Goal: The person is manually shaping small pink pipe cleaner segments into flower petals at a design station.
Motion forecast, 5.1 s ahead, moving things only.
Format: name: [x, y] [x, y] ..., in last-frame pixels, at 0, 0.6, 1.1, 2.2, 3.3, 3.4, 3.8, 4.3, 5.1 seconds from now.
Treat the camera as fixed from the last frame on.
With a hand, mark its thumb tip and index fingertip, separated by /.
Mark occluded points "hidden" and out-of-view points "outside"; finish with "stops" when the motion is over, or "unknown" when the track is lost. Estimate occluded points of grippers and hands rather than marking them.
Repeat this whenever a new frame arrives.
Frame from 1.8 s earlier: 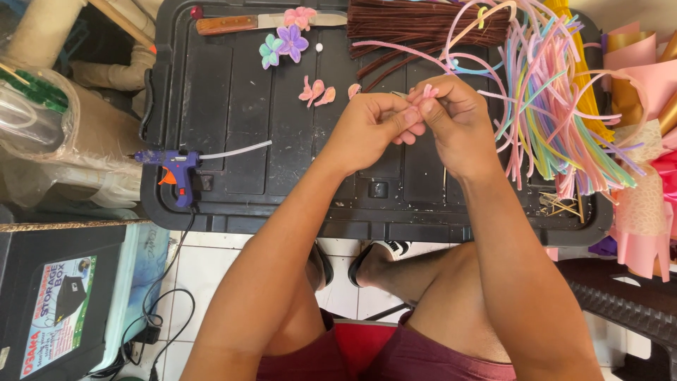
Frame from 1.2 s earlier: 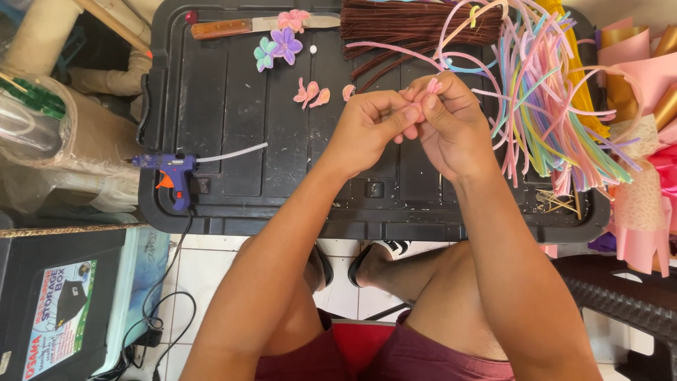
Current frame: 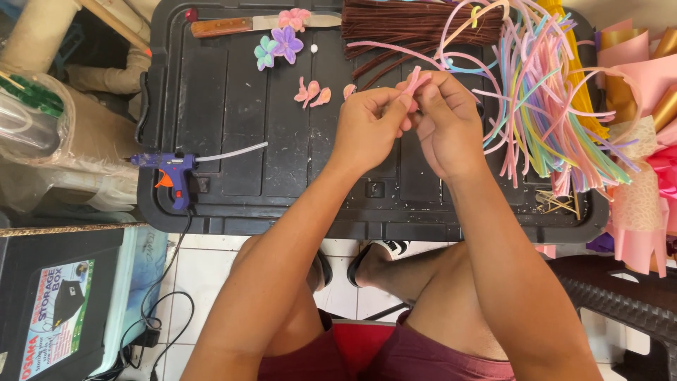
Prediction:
pink pipe cleaner petal: [410, 90] [410, 95] [409, 99] [390, 125] [417, 138] [410, 117] [401, 96] [413, 103] [408, 106]
left hand: [407, 98]/[417, 114] [401, 105]/[414, 116] [402, 107]/[412, 118] [391, 125]/[398, 136] [410, 135]/[410, 145] [398, 119]/[403, 129] [394, 97]/[400, 111] [402, 108]/[409, 115] [401, 106]/[407, 119]
right hand: [427, 86]/[409, 89] [420, 88]/[414, 91] [412, 98]/[405, 90] [401, 119]/[401, 124] [426, 138]/[416, 150] [432, 114]/[424, 109] [406, 103]/[403, 93] [418, 100]/[422, 100] [420, 106]/[423, 106]

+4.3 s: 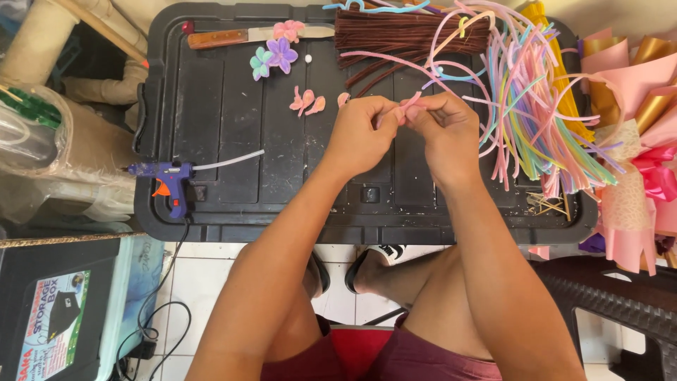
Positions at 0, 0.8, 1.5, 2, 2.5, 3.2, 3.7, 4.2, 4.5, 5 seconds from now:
pink pipe cleaner petal: [404, 110] [399, 113] [401, 121] [380, 127] [371, 141] [375, 138] [372, 152] [383, 144] [389, 138] [381, 125]
left hand: [394, 114]/[401, 121] [392, 112]/[398, 125] [394, 123]/[398, 133] [376, 129]/[379, 144] [367, 136]/[375, 151] [370, 135]/[378, 147] [367, 151]/[376, 159] [376, 146]/[386, 157] [377, 141]/[390, 148] [373, 124]/[382, 135]
right hand: [409, 106]/[412, 107] [411, 112]/[413, 112] [422, 112]/[429, 97] [391, 130]/[377, 115] [379, 138]/[381, 137] [382, 134]/[389, 144] [379, 146]/[386, 157] [399, 147]/[393, 144] [403, 138]/[399, 138] [400, 125]/[405, 116]

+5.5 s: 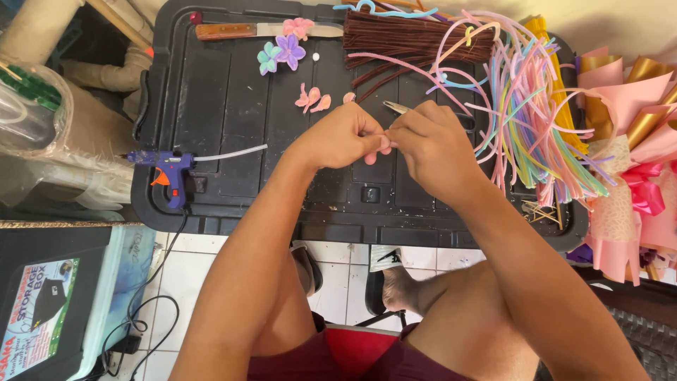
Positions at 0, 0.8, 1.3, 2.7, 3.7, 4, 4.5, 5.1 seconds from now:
pink pipe cleaner petal: [386, 141] [380, 157] [381, 151] [393, 149] [428, 127] [428, 111] [410, 113] [403, 139]
left hand: [380, 143]/[390, 153] [377, 153]/[380, 167] [377, 144]/[382, 160] [383, 149]/[385, 167] [422, 125]/[434, 119] [420, 118]/[433, 113] [404, 111]/[411, 116] [395, 134]/[399, 144]
right hand: [387, 140]/[387, 141] [382, 152]/[391, 156] [386, 144]/[393, 153] [396, 137]/[392, 145] [427, 134]/[423, 150] [430, 121]/[418, 136] [412, 113]/[411, 113] [408, 132]/[410, 135]

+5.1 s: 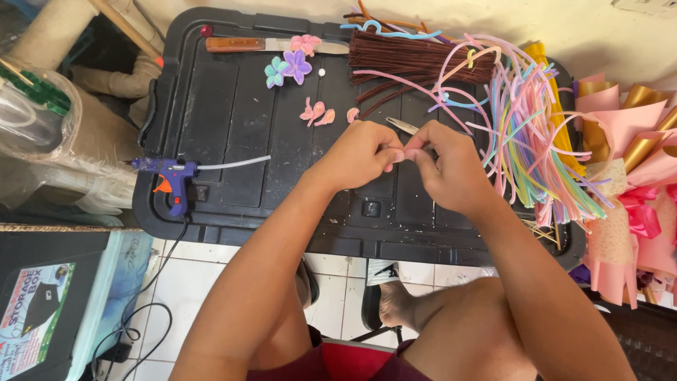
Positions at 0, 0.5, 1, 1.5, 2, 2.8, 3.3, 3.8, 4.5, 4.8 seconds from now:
pink pipe cleaner petal: [405, 155] [409, 150] [402, 152] [402, 143] [396, 135] [402, 148] [407, 143] [408, 147] [393, 137] [410, 140]
left hand: [397, 150]/[402, 159] [402, 151]/[407, 160] [398, 153]/[399, 157] [405, 146]/[407, 147] [393, 135]/[401, 141] [403, 149]/[406, 151] [410, 142]/[415, 142] [411, 151]/[415, 151] [393, 138]/[392, 148] [406, 146]/[401, 147]
right hand: [410, 148]/[412, 151] [416, 141]/[416, 146] [415, 150]/[415, 153] [417, 137]/[419, 137] [404, 135]/[400, 130] [415, 150]/[410, 160] [424, 139]/[412, 159] [422, 151]/[425, 161] [402, 135]/[394, 138] [420, 131]/[412, 135]

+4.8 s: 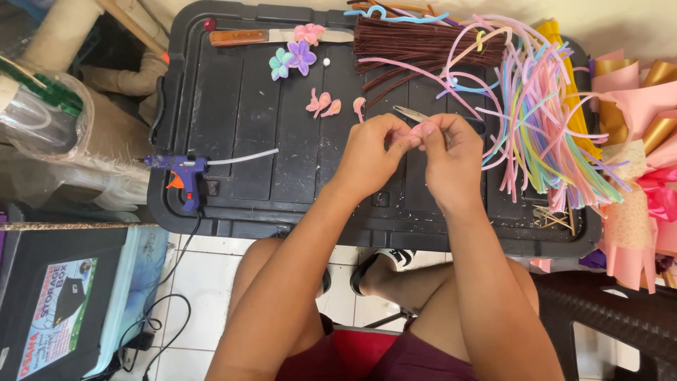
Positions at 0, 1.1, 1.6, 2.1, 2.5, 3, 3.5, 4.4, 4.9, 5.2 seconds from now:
pink pipe cleaner petal: [419, 131] [428, 129] [410, 118] [424, 117] [423, 120] [420, 123] [427, 121] [421, 105] [431, 114] [429, 120]
left hand: [415, 138]/[410, 139] [421, 127]/[419, 132] [397, 120]/[407, 136] [419, 113]/[423, 135] [411, 126]/[414, 146] [415, 125]/[418, 148] [422, 120]/[417, 148] [417, 114]/[417, 115] [431, 119]/[427, 114] [437, 121]/[433, 119]
right hand: [429, 122]/[421, 126] [438, 105]/[424, 129] [419, 124]/[413, 103] [425, 119]/[421, 110] [425, 120]/[423, 117] [418, 128]/[416, 120] [432, 120]/[425, 113] [443, 106]/[424, 112] [439, 107]/[425, 116] [439, 105]/[427, 123]

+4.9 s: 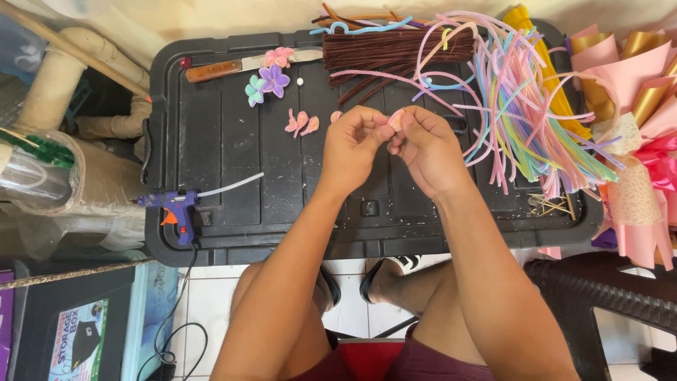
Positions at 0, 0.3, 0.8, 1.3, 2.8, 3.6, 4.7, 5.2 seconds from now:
left hand: [397, 126]/[393, 121] [402, 127]/[397, 125] [379, 119]/[390, 134] [384, 125]/[393, 146] [383, 123]/[383, 146] [386, 130]/[389, 154] [389, 132]/[387, 131] [396, 135]/[391, 131]
right hand: [402, 113]/[390, 123] [403, 110]/[393, 129] [407, 114]/[396, 123] [392, 124]/[392, 112] [393, 119]/[393, 110] [391, 123]/[391, 118] [394, 112]/[384, 124] [396, 115]/[391, 135]

